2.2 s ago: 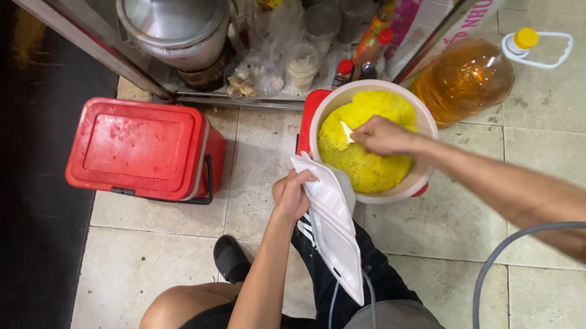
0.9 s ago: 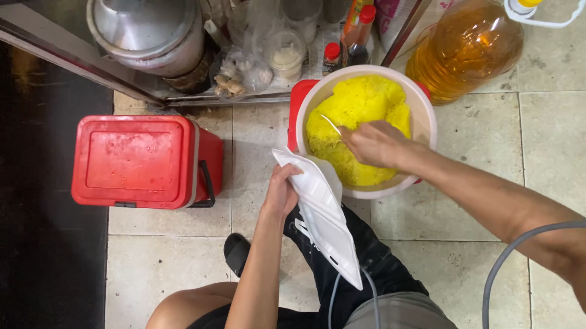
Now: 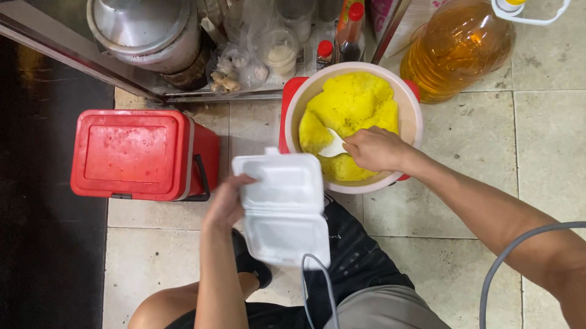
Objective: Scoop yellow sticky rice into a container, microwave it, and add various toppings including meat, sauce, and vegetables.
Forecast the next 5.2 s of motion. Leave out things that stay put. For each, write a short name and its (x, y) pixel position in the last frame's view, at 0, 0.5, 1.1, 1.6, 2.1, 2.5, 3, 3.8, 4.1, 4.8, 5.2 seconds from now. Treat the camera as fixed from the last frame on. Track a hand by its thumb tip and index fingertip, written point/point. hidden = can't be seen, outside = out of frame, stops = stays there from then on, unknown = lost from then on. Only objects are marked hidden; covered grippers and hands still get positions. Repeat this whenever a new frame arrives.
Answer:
white foam clamshell container: (282, 210) (312, 213) (265, 200) (325, 173) (299, 182) (267, 209) (286, 229) (285, 238) (307, 246) (313, 229) (286, 194)
white plastic rice paddle: (335, 144) (328, 149) (343, 127) (338, 138) (308, 168) (348, 143) (326, 144) (321, 158) (315, 164) (312, 144) (325, 126)
left hand: (252, 177)/(259, 171) (278, 181)/(288, 173) (221, 171)/(237, 165) (257, 138)/(286, 126) (276, 171)/(264, 155) (244, 204)/(233, 182) (262, 206)/(260, 192) (263, 212)/(263, 195) (289, 215)/(290, 195) (288, 201)/(280, 182) (253, 183)/(250, 167)
right hand: (347, 146)/(350, 152) (336, 159)/(329, 168) (355, 138)/(343, 135) (352, 167)/(340, 133) (344, 190)/(328, 161) (367, 143)/(369, 146) (343, 135)/(345, 133) (336, 146)/(348, 150) (330, 157)/(336, 159) (324, 146)/(319, 156) (340, 136)/(335, 135)

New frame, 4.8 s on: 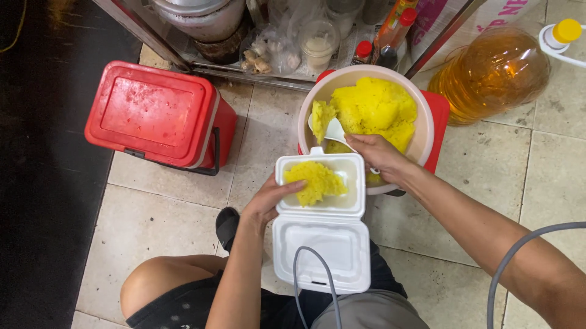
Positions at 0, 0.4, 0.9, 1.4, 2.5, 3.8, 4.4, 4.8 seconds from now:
white foam clamshell container: (320, 218) (302, 176) (326, 166) (324, 153) (266, 145) hidden hidden hidden
white plastic rice paddle: (337, 133) (362, 114) (337, 111) (322, 146) hidden (283, 82) stops
left hand: (302, 184)/(296, 165) (273, 158)/(270, 143) (298, 158)/(288, 129) (297, 157)/(287, 128) (205, 185)/(236, 137) unknown
right hand: (348, 137)/(340, 146) (375, 126)/(367, 126) (376, 142)/(356, 106) (376, 175)/(354, 140) (270, 144)/(285, 89) unknown

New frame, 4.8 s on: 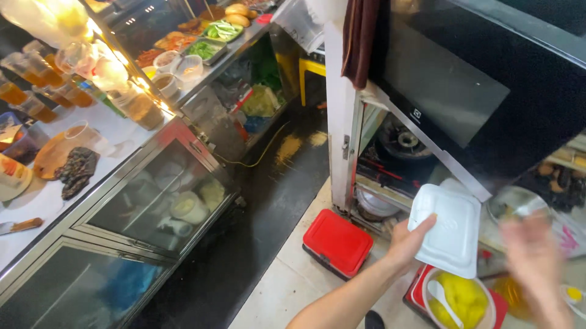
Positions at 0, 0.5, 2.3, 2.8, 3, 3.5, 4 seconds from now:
white foam clamshell container: (446, 228) (459, 152) hidden hidden hidden hidden hidden
white foam clamshell container: (432, 213) (432, 213) (432, 213) (440, 195) (439, 204) (321, 196) (137, 100)
black microwave door: (458, 91) (361, 111) hidden hidden hidden hidden hidden
left hand: (432, 219)/(435, 217) (303, 157)/(316, 139) unknown
right hand: (515, 225)/(520, 218) (481, 153)/(489, 145) (526, 178)/(544, 178) (436, 203)/(454, 219) (438, 211)/(440, 214) (335, 217)/(340, 210) (161, 97)/(164, 93)

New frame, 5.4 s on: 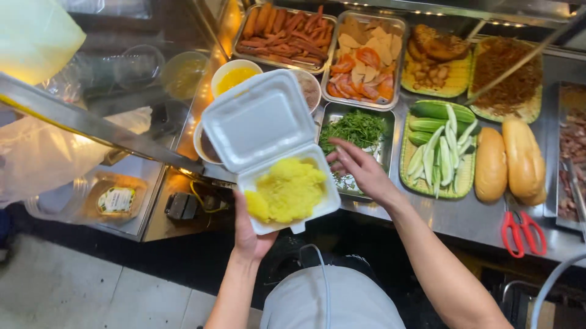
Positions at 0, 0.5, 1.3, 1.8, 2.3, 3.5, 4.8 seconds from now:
white foam clamshell container: (273, 154) (231, 156) (236, 131) (234, 104) (239, 94) (248, 138) (426, 130)
metal spoon: hidden (302, 107) (315, 98) (292, 92) (293, 130) (343, 101) hidden
left hand: (243, 193)/(270, 175) (213, 195)/(232, 174) (214, 162)/(234, 147) (221, 138)/(237, 118) (224, 137)/(242, 112) (222, 174)/(241, 152) (402, 145)/(409, 138)
right hand: (344, 154)/(331, 144) (300, 110)/(298, 103) (315, 98)/(312, 99) (327, 99)/(319, 95) (336, 153)/(326, 145) (360, 107)/(353, 103) outside

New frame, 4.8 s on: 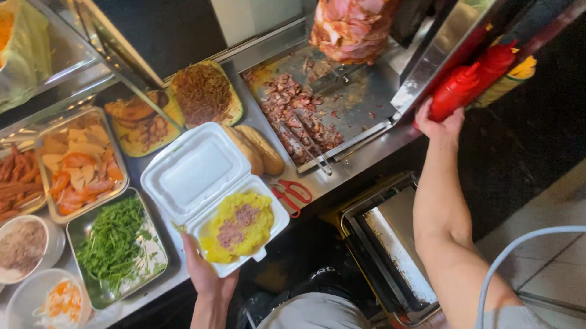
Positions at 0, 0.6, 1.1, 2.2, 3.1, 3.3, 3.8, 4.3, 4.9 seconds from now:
white foam clamshell container: (216, 196) (233, 209) (176, 252) (125, 288) (149, 287) (198, 268) (264, 225) (240, 221) (240, 221)
red squeeze bottle: (453, 93) (319, 217) (233, 303) (303, 271) (319, 196) stops
red-handled scissors: (287, 193) (287, 193) (287, 193) (287, 193) (287, 193) (299, 206) (336, 221) (381, 237) (344, 231)
left hand: (183, 233)/(207, 210) (247, 208)/(269, 189) (229, 232)/(255, 216) (193, 246)/(226, 226) (146, 306)/(167, 271) (194, 272)/(220, 249) (258, 216)/(282, 208) (259, 210)/(259, 218) (228, 201)/(225, 200)
right hand: (460, 94)/(435, 92) (330, 223)/(345, 188) (278, 280)/(294, 249) (332, 253)/(347, 229) (355, 175)/(354, 172) (305, 225)/(303, 203) (341, 235)/(339, 204) (384, 253)/(383, 239) (351, 247)/(350, 226)

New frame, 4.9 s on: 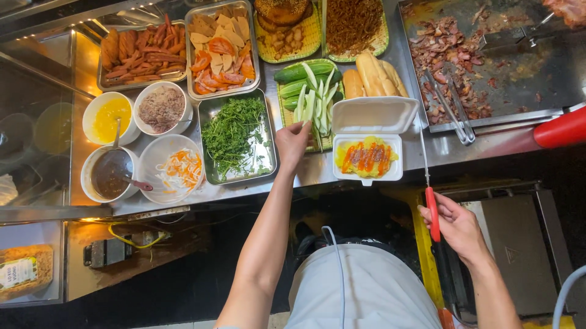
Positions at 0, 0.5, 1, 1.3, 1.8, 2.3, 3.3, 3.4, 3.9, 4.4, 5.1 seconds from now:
white foam clamshell container: (371, 139) (371, 139) (371, 139) (371, 139) (371, 139) (350, 142) (281, 162) (240, 168) outside outside (7, 138)
red-handled scissors: (429, 194) (389, 205) (387, 210) (369, 202) (411, 178) (402, 167) (434, 187) (434, 187) (434, 187) hidden hidden
cucumber strip: (301, 110) (314, 136) (338, 159) (336, 162) hidden hidden hidden hidden hidden hidden hidden
metal tongs: (450, 108) (450, 108) (450, 108) (450, 108) (450, 108) (450, 108) (500, 127) (521, 121) (168, 65) (150, 66) (152, 67)
left hand: (309, 123)/(305, 122) (300, 153)/(306, 153) (326, 160)/(331, 164) (330, 162)/(329, 167) (305, 160)/(305, 169) (307, 158)/(318, 158) (236, 191)/(253, 169) (221, 191)/(239, 168) (111, 201)/(139, 177) (105, 183)/(134, 165) (125, 169)/(155, 152)
right hand: (425, 212)/(429, 193) (397, 210)/(378, 207) (388, 215)/(373, 218) (369, 208)/(358, 212) (397, 186)/(398, 175) (389, 174)/(392, 160) (479, 146)/(498, 142) (499, 147)/(514, 146) (251, 70)/(255, 54) (240, 66)/(241, 57) (258, 77)/(263, 62)

